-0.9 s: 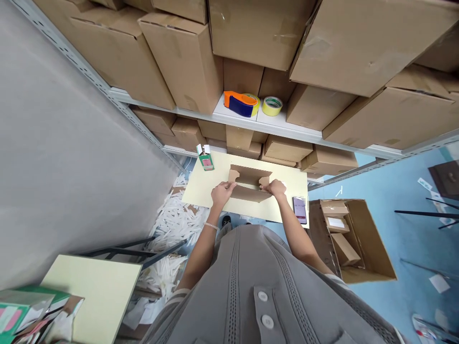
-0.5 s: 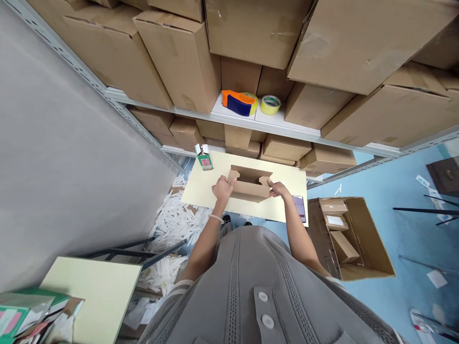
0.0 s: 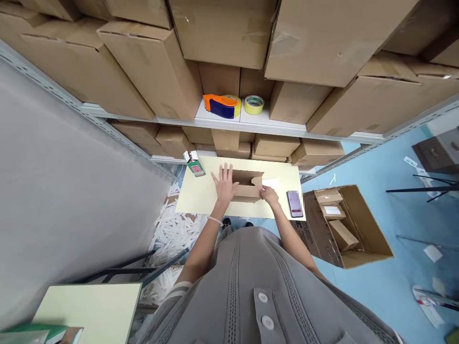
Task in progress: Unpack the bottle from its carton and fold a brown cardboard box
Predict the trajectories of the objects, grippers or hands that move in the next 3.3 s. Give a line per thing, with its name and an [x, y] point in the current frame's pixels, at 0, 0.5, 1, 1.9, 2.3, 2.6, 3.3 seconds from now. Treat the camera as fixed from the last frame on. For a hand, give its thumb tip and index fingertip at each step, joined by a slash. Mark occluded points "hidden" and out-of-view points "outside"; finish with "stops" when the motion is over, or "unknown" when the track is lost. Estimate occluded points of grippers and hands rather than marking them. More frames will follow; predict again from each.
left hand: [238, 182]/[232, 165] [239, 197]/[245, 172] [239, 195]/[245, 175] [239, 197]/[242, 180] [240, 197]/[241, 177] [237, 195]/[240, 183] [237, 196]/[241, 184]

